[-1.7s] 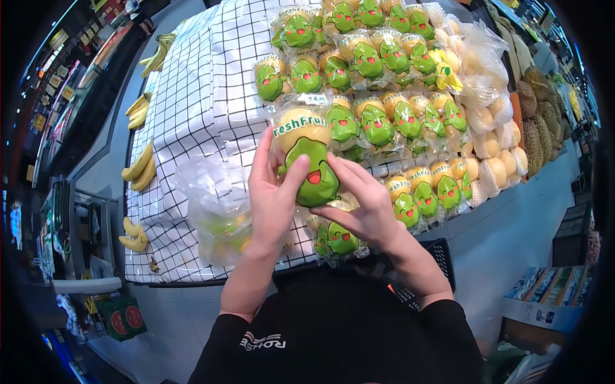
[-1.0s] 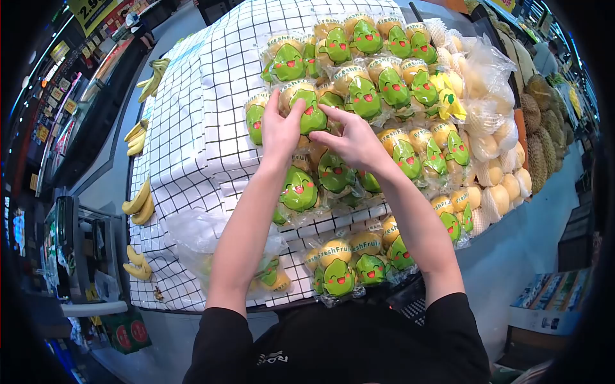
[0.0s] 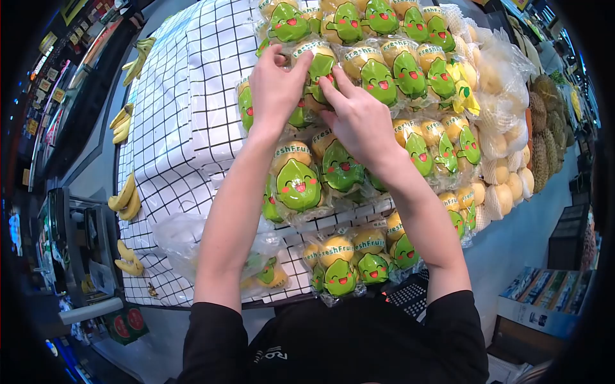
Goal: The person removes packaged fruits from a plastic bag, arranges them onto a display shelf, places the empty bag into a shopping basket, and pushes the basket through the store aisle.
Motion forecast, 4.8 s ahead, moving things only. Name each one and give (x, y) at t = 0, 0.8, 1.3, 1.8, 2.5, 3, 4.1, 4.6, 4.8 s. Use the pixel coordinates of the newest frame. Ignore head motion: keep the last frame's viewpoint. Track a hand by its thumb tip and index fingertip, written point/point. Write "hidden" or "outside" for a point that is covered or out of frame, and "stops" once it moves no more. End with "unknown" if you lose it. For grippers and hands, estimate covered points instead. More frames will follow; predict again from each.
FreshFruit pack of yellow fruit with green cartoon: (218, 264) (218, 264) (218, 264) (218, 264) (218, 264) (216, 275) (214, 293) (228, 268) (249, 251)
clear plastic bag: (197, 248) (197, 248) (197, 248) (197, 248) (227, 244) (242, 254) (259, 258) (249, 248) (244, 237)
left hand: (313, 59)/(280, 53) (314, 43)/(282, 26) (303, 51)/(276, 32) (166, 313)/(163, 287) (195, 276)/(193, 268) (191, 278)/(201, 276) (196, 282)/(207, 273) (192, 282)/(205, 277) (187, 282)/(192, 273)
right hand: (328, 114)/(326, 80) (323, 111)/(326, 78) (330, 130)/(330, 97) (272, 237)/(263, 229) (213, 268)/(209, 259) (209, 279)/(190, 259) (215, 304)/(195, 283) (217, 274)/(225, 247) (259, 257)/(263, 238)

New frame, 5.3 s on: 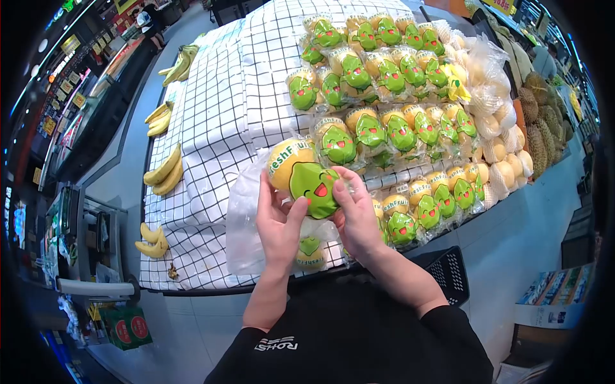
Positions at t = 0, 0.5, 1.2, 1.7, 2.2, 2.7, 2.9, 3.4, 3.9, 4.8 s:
FreshFruit pack of yellow fruit with green cartoon: (304, 179) (317, 90) (322, 72) stops
clear plastic bag: (264, 221) (264, 221) (264, 221) (264, 221) (264, 221) (264, 221) (264, 221) (266, 245) stops
left hand: (303, 197)/(265, 167) (312, 90)/(281, 81) (314, 69)/(306, 61) (337, 84)/(305, 62) (336, 83)/(303, 62) (312, 168)/(306, 164) (294, 209)/(290, 207) (269, 256)/(265, 250) (288, 265)/(268, 256) (242, 253)/(260, 256)
right hand: (339, 179)/(332, 168) (330, 120)/(344, 91) (336, 98)/(341, 75) (358, 95)/(353, 75) (358, 92)/(352, 75) (328, 170)/(325, 162) (303, 209)/(297, 201) (281, 237)/(285, 228) (271, 253)/(269, 222) (296, 267)/(278, 241)

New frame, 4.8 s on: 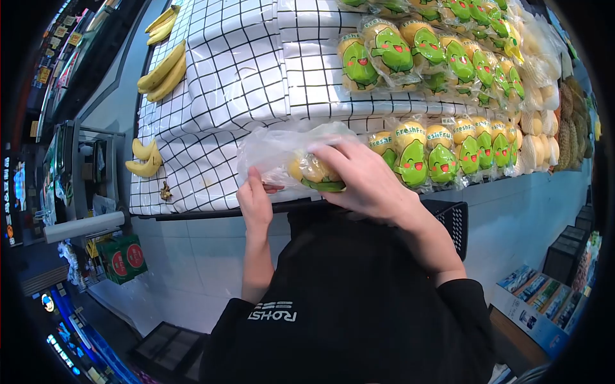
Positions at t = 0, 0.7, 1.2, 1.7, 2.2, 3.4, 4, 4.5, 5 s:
FreshFruit pack of yellow fruit with green cartoon: (317, 169) (344, 156) (382, 154) (429, 132) (454, 119) (511, 66) stops
left hand: (252, 166)/(274, 172) (320, 185)/(282, 138) (335, 131)/(352, 115) (414, 91)/(406, 83) (443, 70)/(437, 69) (517, 68)/(501, 40) (518, 76)/(510, 57) (520, 91)/(517, 70) (332, 133)/(334, 135)
right hand: (328, 188)/(312, 149) (384, 157)/(380, 124) (439, 196)/(421, 126) (455, 181)/(460, 121) (472, 166)/(485, 103) (518, 87)/(526, 67) (515, 87)/(527, 66) (514, 84)/(524, 65) (510, 106)/(516, 85)

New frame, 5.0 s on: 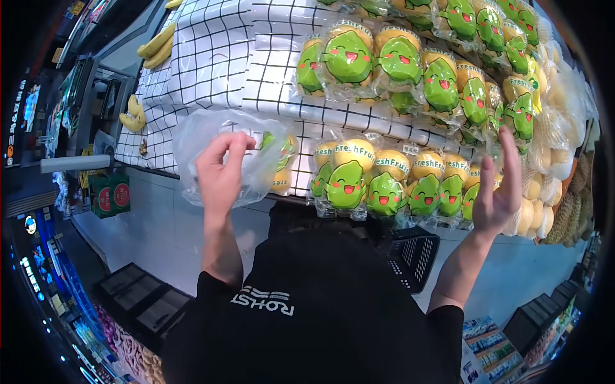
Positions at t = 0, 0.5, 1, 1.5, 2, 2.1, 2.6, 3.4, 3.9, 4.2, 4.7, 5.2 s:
FreshFruit pack of yellow fruit with green cartoon: (279, 158) (272, 154) (249, 151) (203, 152) (220, 143) (224, 143) (264, 183) (419, 149) (502, 97) (502, 95) stops
clear plastic bag: (231, 156) (234, 158) (229, 153) (239, 126) (226, 140) stops
left hand: (240, 138)/(248, 139) (280, 150)/(275, 141) (253, 162)/(243, 127) (175, 134)/(185, 116) (192, 132)/(193, 112) (175, 134)/(192, 116) (237, 186)/(276, 163) (431, 167)/(424, 151) (510, 103)/(498, 105) (511, 105)/(495, 104) (505, 96)/(495, 79) (509, 118)/(513, 95)
right hand: (485, 157)/(504, 132) (258, 173)/(282, 145) (279, 151)/(278, 147) (272, 151)/(283, 141) (226, 187)/(263, 130) (233, 181)/(274, 125) (256, 155)/(276, 139) (406, 219)/(449, 176) (511, 135)/(514, 117) (514, 129)/(527, 113) (508, 124)/(522, 108) (512, 127)/(524, 117)

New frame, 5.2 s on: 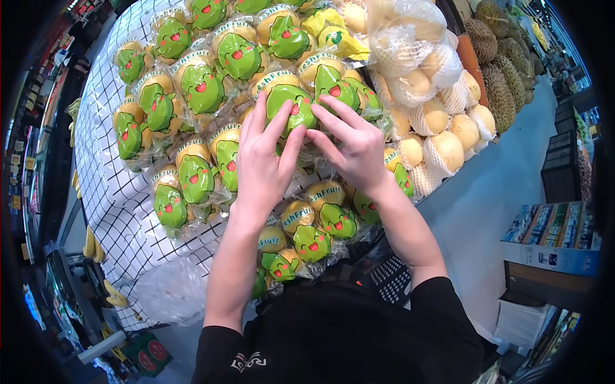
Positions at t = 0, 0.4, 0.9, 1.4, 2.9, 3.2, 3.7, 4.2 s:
clear plastic bag: (175, 293) (175, 293) (175, 293) (181, 291) (175, 328) (183, 344) (197, 350) (205, 329)
left hand: (301, 130)/(287, 102) (296, 141)/(282, 107) (152, 325)/(143, 312) (167, 310)/(151, 304) (132, 349)/(132, 343) (145, 350)/(150, 342) (155, 344)/(157, 327) (183, 339)/(184, 334)
right hand: (311, 134)/(318, 106) (318, 134)/(321, 107) (319, 182)/(345, 147) (192, 304)/(186, 281) (198, 368)/(181, 351) (204, 352)/(171, 335) (195, 351)/(186, 346) (190, 326)/(184, 313)

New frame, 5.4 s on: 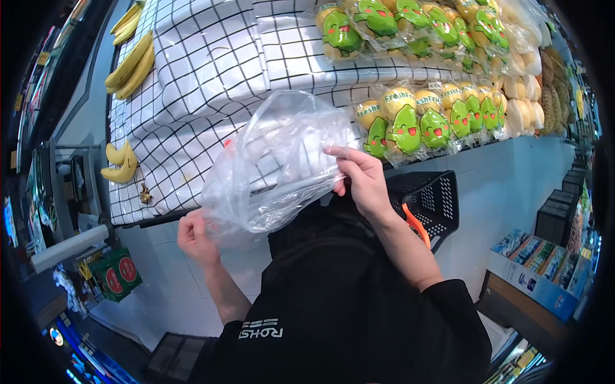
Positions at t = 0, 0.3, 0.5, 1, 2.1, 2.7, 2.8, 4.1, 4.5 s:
clear plastic bag: (274, 168) (275, 186) (285, 199) (295, 196) (269, 169) (271, 188) (270, 187) (279, 201) (247, 211)
left hand: (200, 220)/(203, 223) (247, 229)/(199, 184) (266, 234)/(239, 189) (240, 212)/(232, 213) (173, 195)/(179, 175) (165, 185)/(170, 179) (169, 186)/(170, 180) (224, 210)/(227, 197) (124, 231)/(113, 219)
right hand: (338, 161)/(324, 150) (321, 195)/(323, 198) (309, 208)/(321, 209) (367, 152)/(350, 142) (332, 149)/(334, 153) (339, 153)/(335, 154) (340, 154)/(337, 157) (311, 233)/(316, 214) (345, 206)/(349, 199)

